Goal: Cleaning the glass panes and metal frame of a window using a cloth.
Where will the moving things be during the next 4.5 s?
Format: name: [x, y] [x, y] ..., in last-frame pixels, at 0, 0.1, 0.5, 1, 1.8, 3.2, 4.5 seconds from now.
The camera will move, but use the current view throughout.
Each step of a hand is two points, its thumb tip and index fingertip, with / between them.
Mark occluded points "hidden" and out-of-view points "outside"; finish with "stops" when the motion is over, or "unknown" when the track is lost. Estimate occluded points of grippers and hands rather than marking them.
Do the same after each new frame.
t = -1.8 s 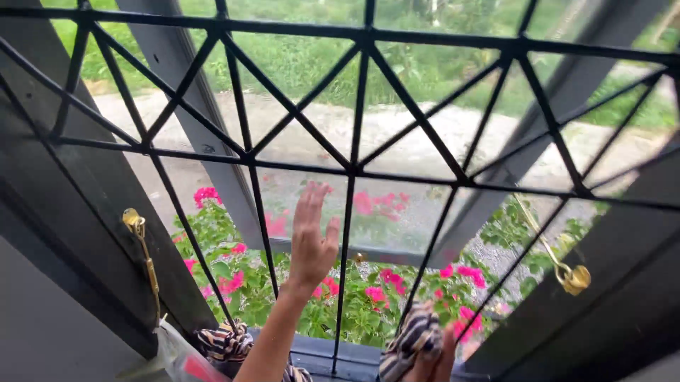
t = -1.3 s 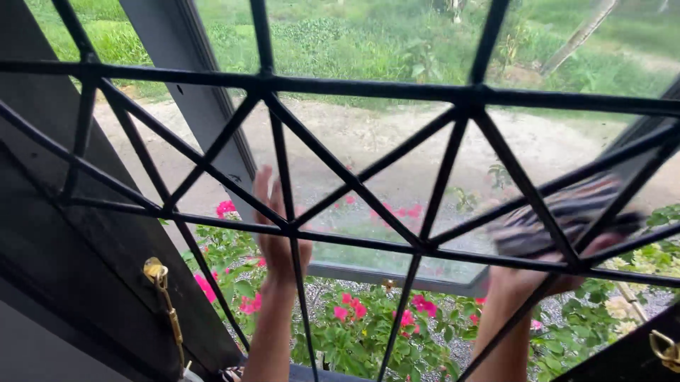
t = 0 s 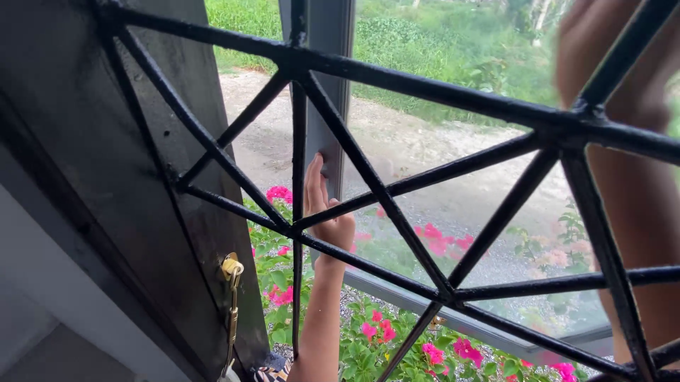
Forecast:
striped cloth: [481, 40] [464, 20] [411, 212] hidden hidden [510, 174] outside
left hand: [333, 206]/[319, 160] [330, 206]/[320, 160] [348, 196]/[333, 157] [369, 190]/[333, 157] [373, 198]/[330, 160] [340, 197]/[337, 159] [529, 215]/[566, 181]
right hand: [402, 105]/[402, 75] [399, 109]/[396, 80] [385, 223]/[367, 212] [549, 79]/[535, 43] outside [521, 185]/[514, 167] outside

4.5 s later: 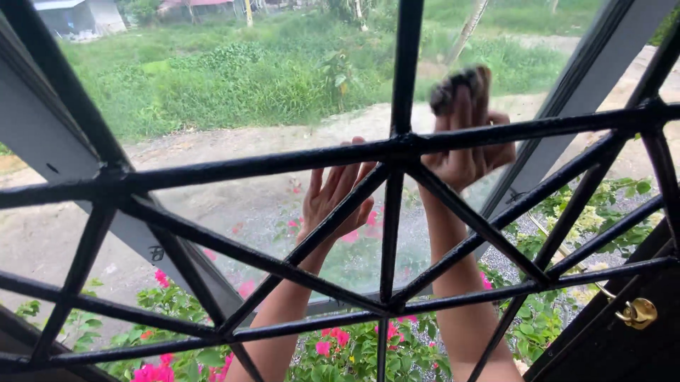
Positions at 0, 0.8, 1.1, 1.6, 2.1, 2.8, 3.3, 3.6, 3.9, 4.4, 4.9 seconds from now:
striped cloth: [457, 90] [501, 79] [422, 228] [448, 140] [555, 89] [493, 71] [475, 156] [296, 196] [279, 265] [208, 156] [244, 260]
left hand: [364, 189]/[371, 152] [364, 189]/[370, 154] [358, 188]/[371, 157] [359, 190]/[370, 162] [367, 192]/[375, 162] [360, 194]/[379, 177] [194, 251]/[135, 245] [197, 251]/[135, 250] [191, 249]/[124, 253] [175, 275]/[144, 254] [162, 275]/[131, 252]
right hand: [447, 126]/[463, 106] [446, 159]/[458, 140] [407, 227]/[416, 220] [427, 187]/[439, 174] [538, 87]/[565, 69] [477, 101]/[500, 76] [463, 159]/[474, 141] [288, 201]/[285, 195] [271, 269]/[248, 275] [185, 177]/[161, 165] [227, 275]/[203, 264]

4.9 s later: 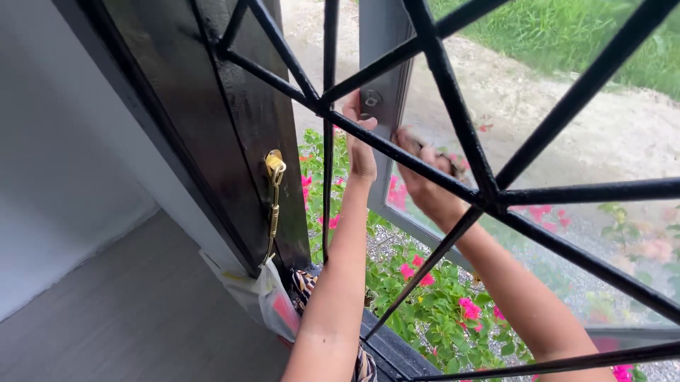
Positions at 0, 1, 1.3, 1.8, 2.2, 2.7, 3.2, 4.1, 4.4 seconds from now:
striped cloth: [438, 157] [567, 108] [643, 79] [504, 220] [465, 260] [536, 243] [513, 279] [539, 286] [557, 273]
left hand: [372, 121]/[363, 88] [374, 121]/[366, 90] [374, 119]/[365, 83] [416, 179]/[386, 144] [434, 202]/[421, 205] [446, 192]/[439, 187] [447, 191]/[451, 192] [450, 211]/[450, 218] [445, 204]/[444, 215]
right hand: [414, 158]/[407, 135] [441, 198]/[433, 178] [598, 96]/[611, 53] [446, 246]/[436, 227] [473, 271]/[464, 255] [549, 261]/[554, 245] [511, 277]/[502, 269] [589, 294]/[593, 297] [651, 299]/[662, 303]

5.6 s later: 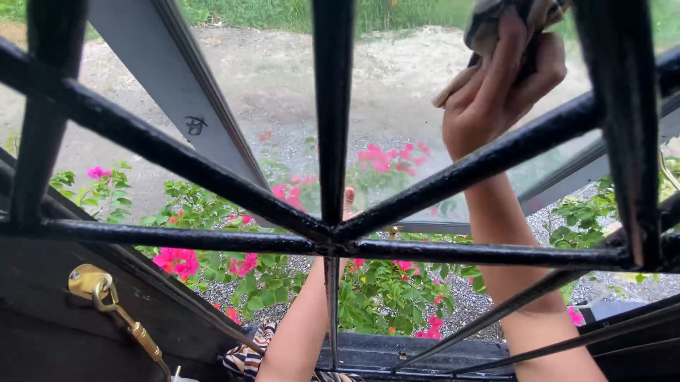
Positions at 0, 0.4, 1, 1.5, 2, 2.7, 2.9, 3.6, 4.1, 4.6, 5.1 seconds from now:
striped cloth: [510, 32] [382, 180] [410, 115] [362, 86] [366, 220] [397, 191] [429, 37] [397, 182] [394, 220] [407, 212] [393, 20]
left hand: [342, 190]/[343, 201] [343, 193]/[345, 192] [342, 204]/[336, 227] [358, 151]/[359, 130] [352, 219]/[351, 209] [373, 191]/[380, 179] [385, 59]/[402, 29] [374, 189]/[382, 182] [378, 220]/[383, 216] [387, 222]/[388, 220] [341, 59]/[340, 29]
right hand: [485, 67]/[505, 37] [392, 193]/[385, 185] [396, 140]/[401, 121] [389, 115]/[387, 102] [370, 231]/[365, 225] [405, 187]/[394, 186] [442, 63]/[441, 39] [411, 185]/[414, 178] [411, 221]/[406, 213] [417, 223]/[415, 211] [421, 41]/[434, 32]

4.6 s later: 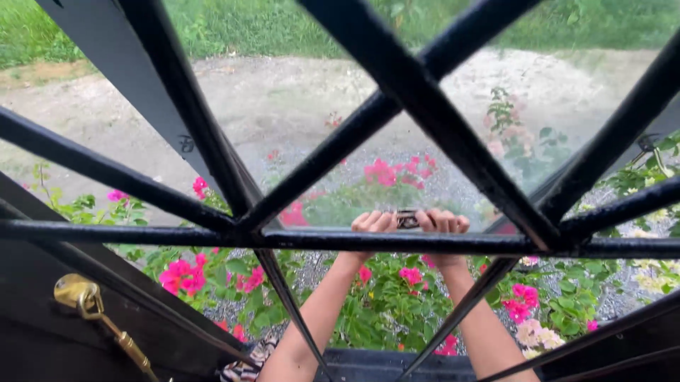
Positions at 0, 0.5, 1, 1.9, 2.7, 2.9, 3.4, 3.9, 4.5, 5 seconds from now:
striped cloth: [408, 220] [374, 31] [340, 189] [334, 211] [319, 241] [275, 220] [240, 174] [251, 57] [595, 77] hidden
left hand: [388, 230]/[389, 227] [326, 70]/[322, 42] [317, 191]/[315, 177] [315, 210]/[315, 205] [307, 245]/[307, 239] [268, 223]/[263, 218] [222, 176]/[205, 165] [238, 59]/[220, 25] [271, 51]/[232, 8] [304, 87]/[263, 46]
right hand: [419, 230]/[416, 218] [402, 50]/[413, 41] [346, 193]/[350, 184] [345, 208]/[353, 196] [339, 244]/[330, 238] [302, 217]/[286, 207] [265, 163]/[259, 163] [254, 99]/[246, 50] [597, 52]/[603, 52] [368, 88]/[373, 69]

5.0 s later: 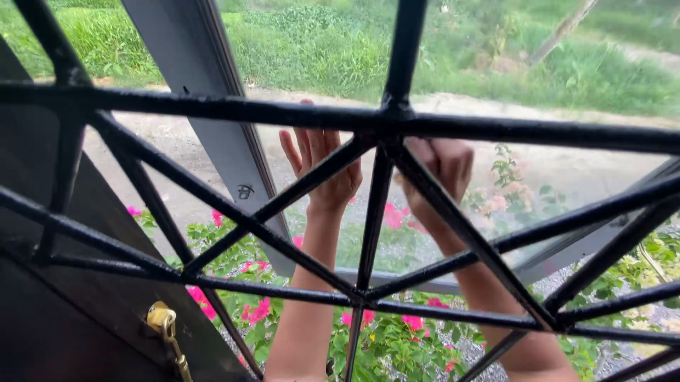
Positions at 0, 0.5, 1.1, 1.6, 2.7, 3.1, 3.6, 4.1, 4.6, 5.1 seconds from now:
striped cloth: hidden hidden [594, 33] outside [616, 14] outside [596, 199] outside [509, 250] [469, 276]
left hand: [354, 144]/[323, 110] [345, 144]/[315, 111] [340, 143]/[310, 109] [344, 148]/[314, 117] [399, 132]/[402, 87] [402, 135]/[400, 90] [404, 137]/[399, 90] [398, 135]/[405, 93] [401, 138]/[415, 102] [384, 254]/[376, 248]

